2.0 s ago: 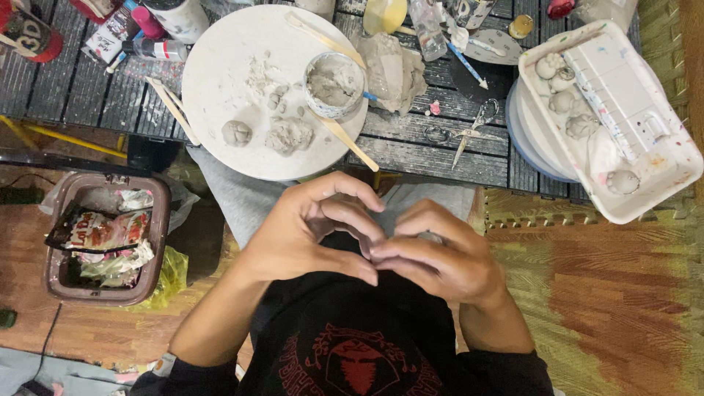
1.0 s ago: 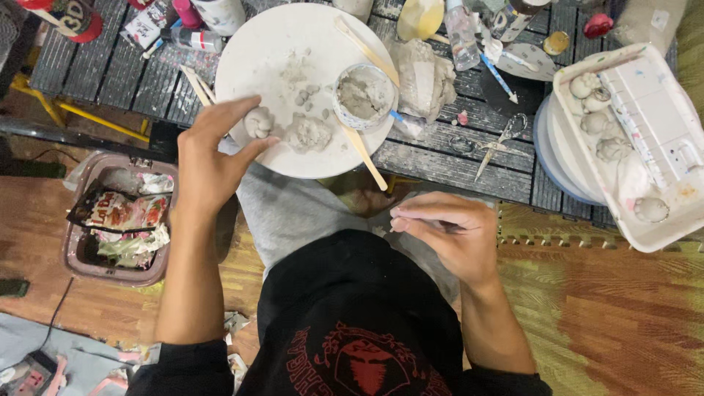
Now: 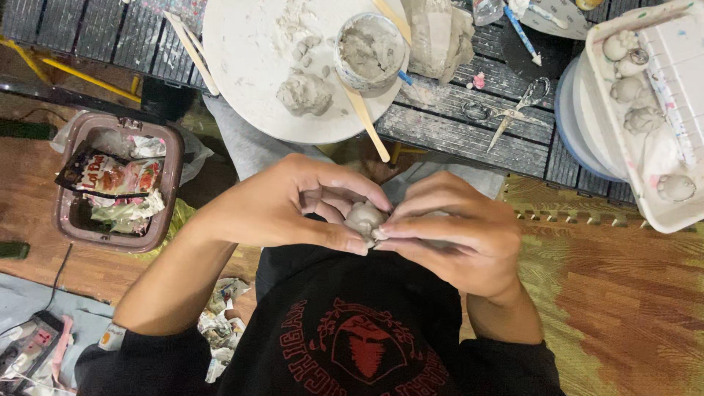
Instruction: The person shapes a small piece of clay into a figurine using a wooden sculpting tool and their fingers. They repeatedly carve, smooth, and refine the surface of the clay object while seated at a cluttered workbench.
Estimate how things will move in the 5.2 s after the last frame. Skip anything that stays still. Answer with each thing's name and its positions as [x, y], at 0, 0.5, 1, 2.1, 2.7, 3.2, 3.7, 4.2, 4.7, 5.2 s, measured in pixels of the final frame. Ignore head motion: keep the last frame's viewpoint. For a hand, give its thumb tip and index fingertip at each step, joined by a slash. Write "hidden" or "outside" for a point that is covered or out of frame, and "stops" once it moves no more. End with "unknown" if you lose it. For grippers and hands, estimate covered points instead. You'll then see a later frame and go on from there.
small gray clay figurine: [365, 221] [366, 227] [370, 227] [380, 236] [387, 248] [387, 238] [387, 236] [384, 233] [380, 243] [387, 246]
left hand: [354, 246]/[386, 204] [363, 240]/[390, 215] [369, 240]/[396, 217] [358, 255]/[392, 204] [358, 261]/[397, 213] [360, 252]/[395, 204] [362, 253]/[395, 206] [361, 253]/[394, 205] [356, 258]/[390, 210] [365, 263]/[396, 214]
right hand: [382, 246]/[391, 226] [375, 252]/[385, 225] [378, 247]/[391, 230] [401, 247]/[414, 229] [403, 266]/[414, 248] [405, 256]/[417, 244] [405, 247]/[416, 240] [399, 245]/[409, 239] [395, 277]/[410, 251] [395, 281]/[412, 257]

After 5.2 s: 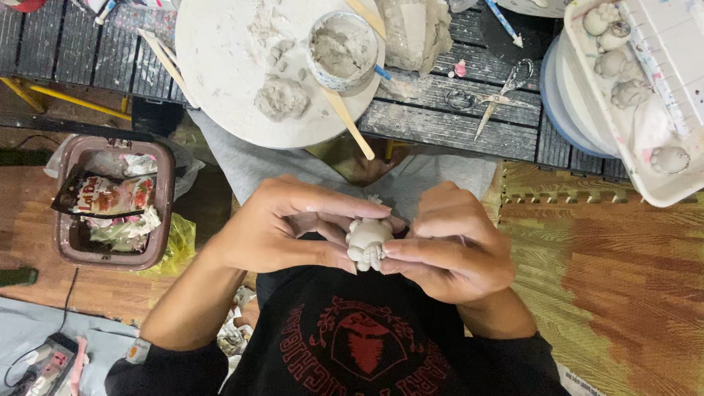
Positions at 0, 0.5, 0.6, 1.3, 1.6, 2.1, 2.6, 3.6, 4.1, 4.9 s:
small gray clay figurine: [368, 242] [381, 231] [377, 226] [382, 231] [385, 228] [361, 213] [341, 200] [320, 185] [309, 171] [323, 191]
wooden sculpting knife: [349, 123] [349, 123] [349, 123] [349, 123] [349, 123] [349, 123] [349, 123] [381, 134] [385, 145] [454, 182]
left hand: [350, 260]/[377, 209] [357, 258]/[391, 196] [367, 243]/[396, 191] [378, 227]/[409, 216] [377, 220]/[409, 214] [370, 228]/[386, 208] [352, 222]/[357, 187] [327, 201]/[324, 143] [323, 187]/[311, 131] [333, 221]/[340, 171]
right hand: [382, 276]/[396, 250] [393, 258]/[402, 231] [388, 252]/[397, 232] [422, 233]/[423, 215] [397, 261]/[406, 234] [437, 188]/[442, 181] [394, 137]/[407, 118] [400, 135]/[391, 142] [404, 148]/[394, 155] [481, 187]/[468, 184]

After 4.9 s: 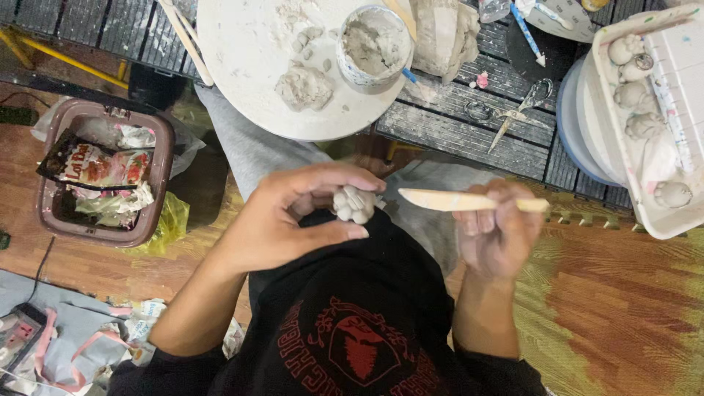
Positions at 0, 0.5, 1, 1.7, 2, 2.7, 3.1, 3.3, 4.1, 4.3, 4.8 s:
small gray clay figurine: [354, 204] [359, 228] [363, 234] [367, 224] [371, 232] [379, 241] [385, 258] [386, 261] [392, 272] [391, 270] [397, 286]
wooden sculpting knife: [473, 202] [511, 304] [465, 317] [455, 317] [455, 320] [497, 332] [540, 259] [519, 250] [534, 271] [538, 290] [524, 272]
left hand: [360, 234]/[374, 185] [376, 252]/[376, 201] [376, 253]/[388, 210] [383, 245]/[392, 218] [386, 250]/[393, 215] [391, 265]/[393, 221] [393, 288]/[405, 247] [394, 288]/[411, 246] [393, 297]/[414, 253] [395, 294]/[417, 248] [397, 299]/[421, 266]
right hand: [504, 213]/[494, 209] [539, 329]/[514, 307] [477, 329]/[477, 318] [465, 329]/[472, 316] [462, 326]/[480, 328] [482, 348]/[491, 311] [543, 259]/[530, 258] [526, 247]/[509, 251] [543, 269]/[537, 262] [550, 292]/[515, 282] [520, 248]/[504, 267]

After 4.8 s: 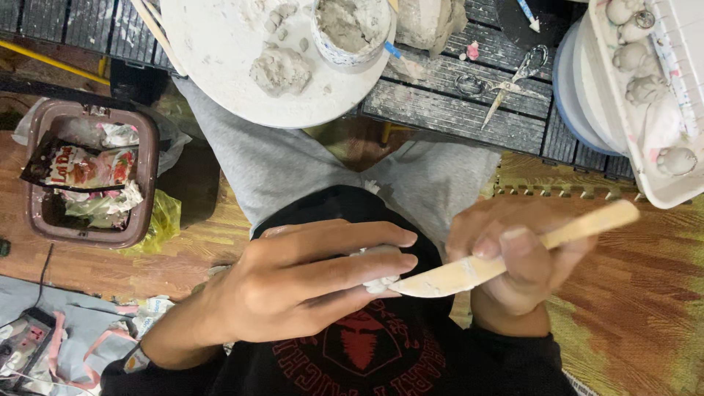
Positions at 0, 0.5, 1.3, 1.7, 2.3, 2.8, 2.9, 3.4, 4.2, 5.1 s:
small gray clay figurine: [378, 277] [377, 271] [375, 267] [379, 266] [380, 254] [381, 255] [382, 258] [389, 223] [381, 228] [384, 207]
wooden sculpting knife: [515, 254] [510, 254] [550, 310] [542, 328] [529, 245] [528, 248] [529, 251] [540, 238] [496, 311] [495, 275]
left hand: [380, 290]/[401, 256] [377, 298]/[392, 247] [376, 299]/[394, 240] [378, 296]/[399, 236] [380, 276]/[400, 229] [381, 286]/[403, 233] [381, 289]/[402, 236] [382, 252]/[399, 194] [384, 257]/[391, 210] [379, 244]/[383, 204]
right hand: [511, 229]/[494, 249] [530, 232]/[503, 243] [539, 315]/[510, 290] [505, 354]/[492, 294] [513, 239]/[494, 229] [506, 239]/[492, 226] [509, 243]/[493, 230] [519, 240]/[508, 220] [461, 287]/[474, 278] [476, 264]/[471, 247]

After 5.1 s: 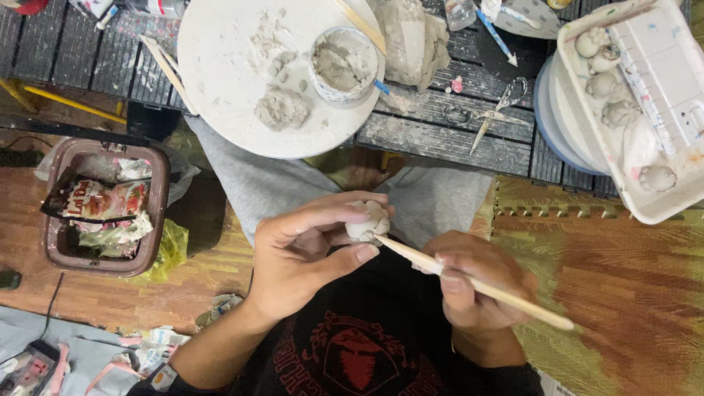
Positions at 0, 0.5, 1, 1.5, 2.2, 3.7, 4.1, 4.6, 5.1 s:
small gray clay figurine: [367, 221] [361, 255] [373, 291] [378, 316] [364, 228] [348, 219] [349, 218] [352, 223] [344, 220]
wooden sculpting knife: [473, 283] [489, 261] [482, 289] [465, 274] [479, 272] [476, 237] [475, 220] [481, 211] [491, 217]
left hand: [364, 256]/[365, 218] [378, 281]/[365, 252] [388, 313]/[377, 275] [387, 338]/[376, 303] [369, 260]/[373, 203] [362, 244]/[368, 213] [363, 243]/[368, 215] [361, 248]/[366, 224] [357, 248]/[357, 219]
right hand: [454, 273]/[450, 258] [486, 263]/[469, 251] [477, 293]/[461, 280] [473, 270]/[451, 276] [463, 275]/[460, 262] [430, 237]/[429, 222] [439, 223]/[434, 209] [445, 216]/[438, 204] [461, 221]/[452, 211]

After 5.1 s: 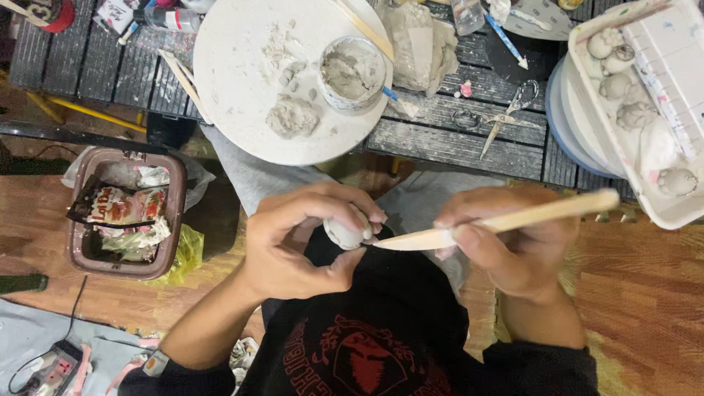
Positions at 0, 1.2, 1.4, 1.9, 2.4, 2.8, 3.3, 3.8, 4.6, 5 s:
small gray clay figurine: [347, 227] [349, 242] [352, 251] [355, 263] [353, 258] [356, 254] [358, 254] [351, 255] [346, 193] [338, 168]
wooden sculpting knife: [495, 223] [484, 302] [483, 308] [504, 294] [471, 325] [484, 331] [469, 328] [510, 322] [457, 238] [420, 230]
left hand: [361, 254]/[359, 226] [360, 278]/[355, 238] [358, 287]/[354, 238] [358, 296]/[354, 257] [361, 293]/[356, 250] [365, 290]/[369, 241] [367, 295]/[375, 232] [360, 291]/[357, 249] [350, 226]/[338, 168] [344, 199]/[330, 150]
right hand: [465, 228]/[456, 217] [427, 308]/[435, 277] [431, 313]/[441, 284] [474, 296]/[472, 275] [430, 326]/[443, 304] [429, 333]/[439, 309] [442, 339]/[435, 308] [442, 319]/[451, 301] [423, 239]/[424, 224] [400, 224]/[402, 208]

